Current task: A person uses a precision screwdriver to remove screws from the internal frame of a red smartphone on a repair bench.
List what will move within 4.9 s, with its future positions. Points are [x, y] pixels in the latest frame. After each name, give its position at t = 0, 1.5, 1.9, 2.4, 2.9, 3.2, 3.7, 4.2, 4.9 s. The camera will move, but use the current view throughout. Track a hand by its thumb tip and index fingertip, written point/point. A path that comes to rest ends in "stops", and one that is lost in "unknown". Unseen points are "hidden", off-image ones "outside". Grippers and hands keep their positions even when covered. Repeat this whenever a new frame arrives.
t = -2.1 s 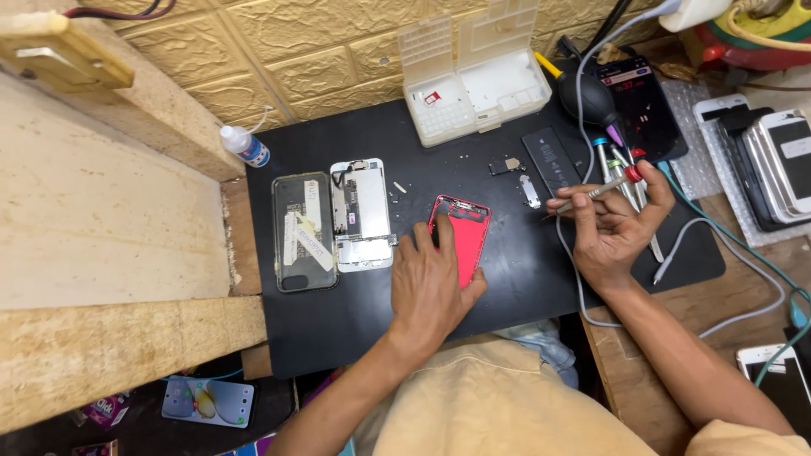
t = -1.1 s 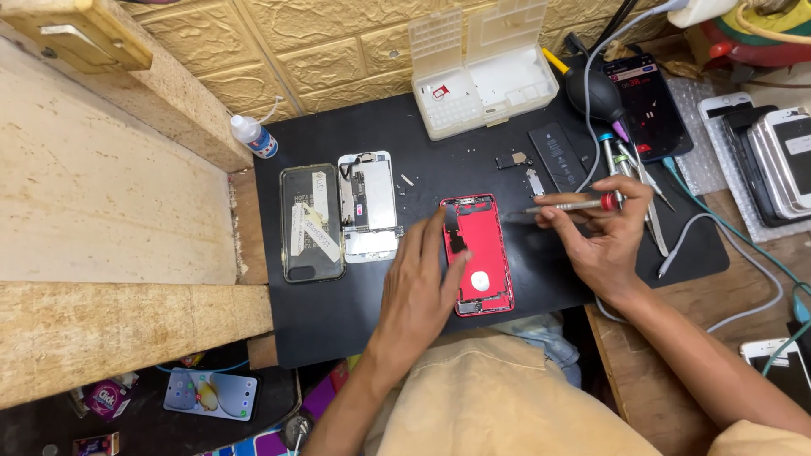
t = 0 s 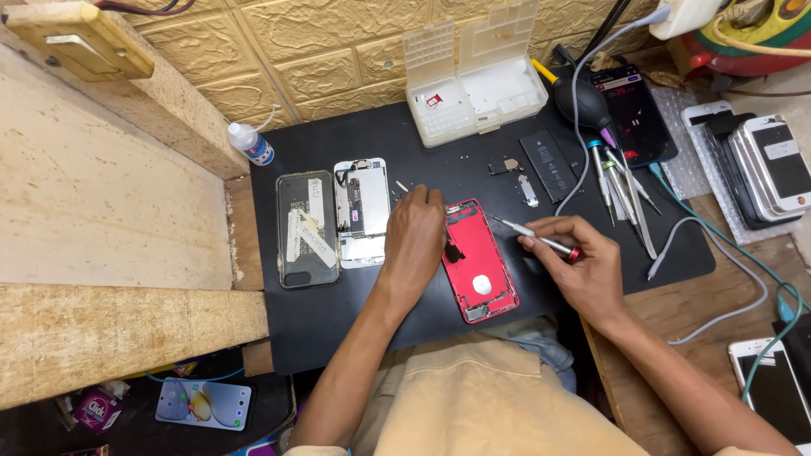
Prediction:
red smartphone housing: [476, 261] [489, 254] [489, 253] [493, 254] stops
precision screwdriver with red cap: [537, 237] [498, 234] [501, 235] [507, 235] [507, 234] [506, 233] [508, 234] [501, 203] [505, 228]
right hand: [523, 238]/[533, 234] [496, 235]/[487, 227] [484, 229]/[485, 228] [488, 224]/[482, 217] [489, 233]/[483, 214] [487, 239]/[484, 214] [488, 231]/[484, 217] [486, 197]/[476, 186] [497, 200]/[473, 192]

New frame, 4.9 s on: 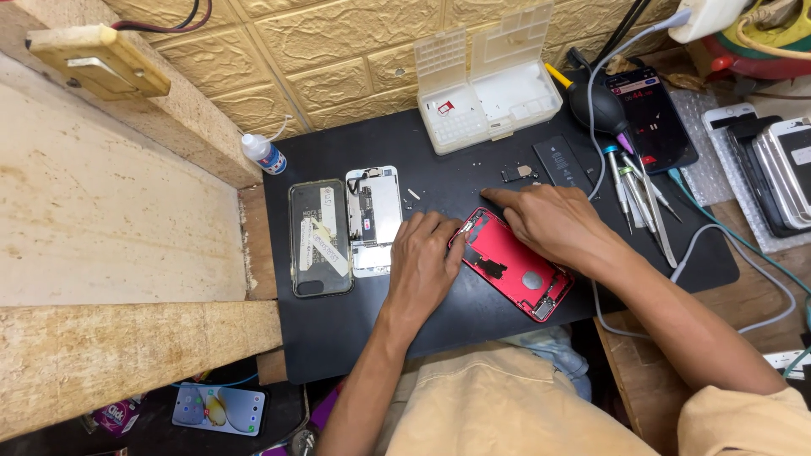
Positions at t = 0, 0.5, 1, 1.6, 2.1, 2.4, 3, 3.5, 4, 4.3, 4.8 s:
precision screwdriver with red cap: [522, 237] [526, 256] [518, 254] [517, 255] [515, 257] [514, 255] [518, 253] [516, 253] [523, 250] [525, 248] [519, 252]
right hand: [513, 208]/[487, 199] [501, 250]/[496, 246] [495, 250]/[493, 246] [494, 250]/[492, 246] [490, 253]/[491, 246] [496, 254]/[497, 240] [498, 247]/[497, 237] [498, 255]/[497, 236] [502, 250]/[502, 237] [503, 243]/[497, 235] [501, 247]/[494, 242]

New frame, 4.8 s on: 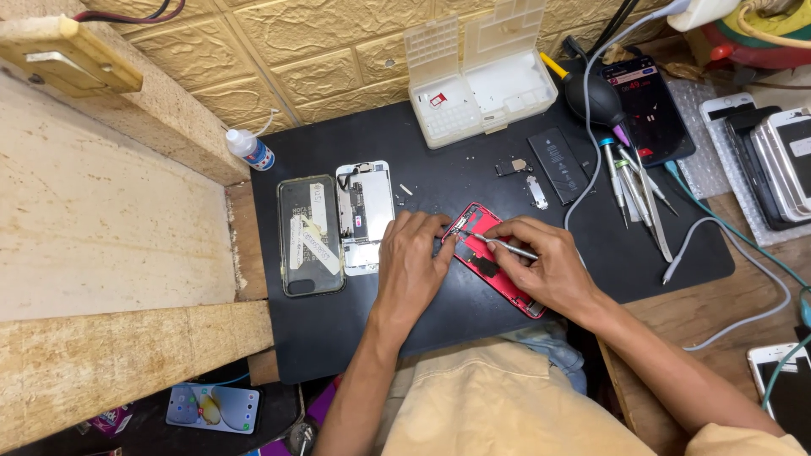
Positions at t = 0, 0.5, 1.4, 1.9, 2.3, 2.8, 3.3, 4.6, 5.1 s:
red smartphone housing: [495, 260] [492, 245] [484, 243] [484, 243] [485, 244] [487, 244] [489, 245] [493, 244] [497, 245]
precision screwdriver with red cap: [512, 248] [508, 232] [490, 232] [495, 232] [496, 233] [498, 232] [511, 225] [529, 225] [529, 218]
left hand: [452, 237]/[451, 224] [442, 213]/[448, 205] [436, 214]/[440, 205] [436, 216]/[441, 208] [438, 218]/[443, 210] [438, 218]/[443, 209] [443, 211]/[444, 203] [447, 192]/[457, 185] [442, 217]/[437, 206]
right hand: [494, 244]/[486, 238] [488, 224]/[481, 220] [474, 230]/[471, 218] [475, 229]/[474, 211] [477, 228]/[473, 216] [480, 230]/[477, 213] [492, 219]/[487, 210] [511, 219]/[506, 209] [527, 213]/[519, 200]

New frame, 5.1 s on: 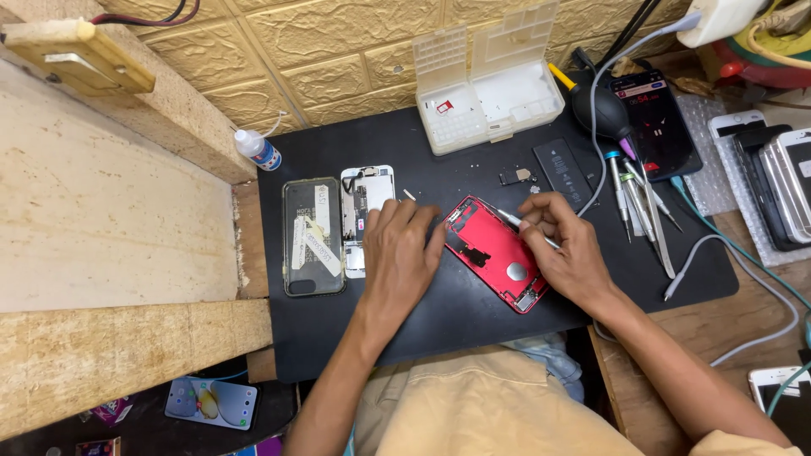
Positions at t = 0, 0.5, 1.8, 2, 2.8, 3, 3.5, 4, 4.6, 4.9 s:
precision screwdriver with red cap: [530, 229] [525, 217] [465, 184] [458, 195] [464, 189] [465, 189] [469, 184] [470, 179] [505, 154] [483, 178]
left hand: [443, 225]/[439, 214] [485, 274]/[458, 247] [474, 270]/[460, 250] [475, 271]/[459, 250] [475, 271]/[459, 250] [475, 270]/[460, 250] [475, 270]/[459, 249] [487, 284]/[483, 269] [503, 297]/[496, 298] [496, 307]/[486, 310]
right hand: [528, 224]/[520, 211] [509, 225]/[498, 203] [462, 195]/[471, 152] [456, 205]/[463, 166] [457, 203]/[469, 159] [459, 202]/[472, 157] [460, 198]/[476, 149] [460, 199]/[482, 144] [489, 175]/[533, 118] [474, 191]/[494, 149]

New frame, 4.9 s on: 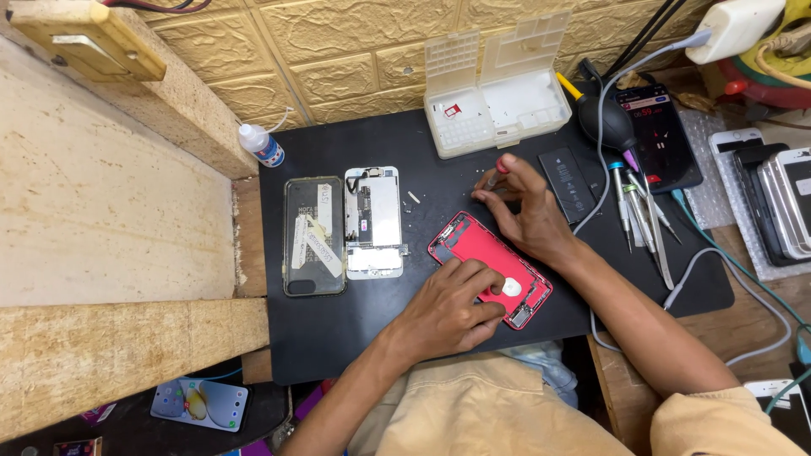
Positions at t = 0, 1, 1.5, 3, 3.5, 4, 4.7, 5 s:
red smartphone housing: [490, 270] [491, 270] [487, 273] [491, 275] [492, 274] [491, 277] [480, 275] [459, 289]
precision screwdriver with red cap: [492, 181] [488, 188] [461, 211] [447, 213] [451, 206] [445, 208] [445, 210] [446, 217]
left hand: [502, 311]/[492, 314] [486, 289]/[472, 287] [486, 297]/[469, 296] [540, 339]/[507, 299] [530, 332]/[529, 311] [513, 323]/[512, 329] [526, 324]/[551, 290] [484, 361]/[501, 340]
right hand: [481, 194]/[505, 153] [477, 202]/[514, 151] [451, 223]/[470, 187] [457, 218]/[445, 187] [457, 215]/[448, 179] [447, 221]/[442, 182] [446, 216]/[437, 184] [448, 228]/[446, 200]

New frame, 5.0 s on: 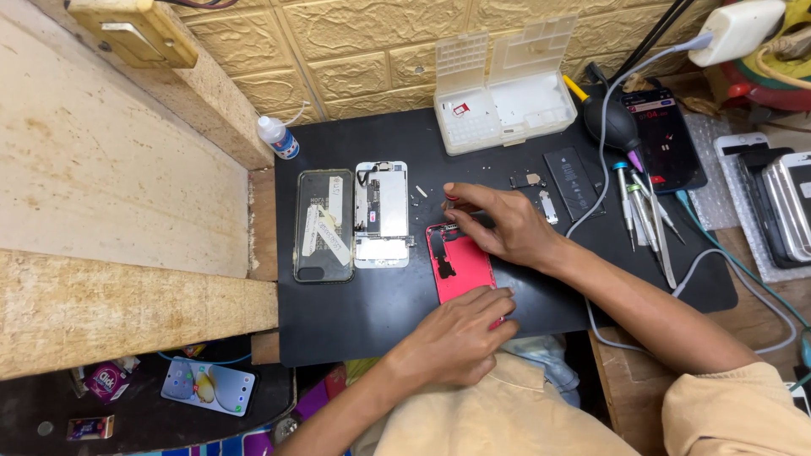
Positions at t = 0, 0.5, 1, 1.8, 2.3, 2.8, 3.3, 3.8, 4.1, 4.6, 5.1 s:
red smartphone housing: [463, 279] [463, 282] [475, 272] stops
precision screwdriver with red cap: [451, 206] [456, 203] [468, 192] [470, 189] [471, 186] [468, 181] [467, 180] [485, 152] [480, 167] [471, 192] [490, 162]
left hand: [485, 349]/[502, 329] [495, 333]/[438, 273] [498, 335]/[455, 269] [502, 336]/[453, 260] [502, 335]/[454, 268] stops
right hand: [453, 218]/[452, 189] [457, 216]/[460, 186] [471, 205]/[472, 173] [463, 207]/[474, 167] [467, 202]/[479, 159] [467, 200]/[469, 154] [464, 202]/[469, 153] [476, 181]/[490, 141] [470, 189]/[481, 175] [464, 199]/[479, 193] [479, 182]/[490, 170]

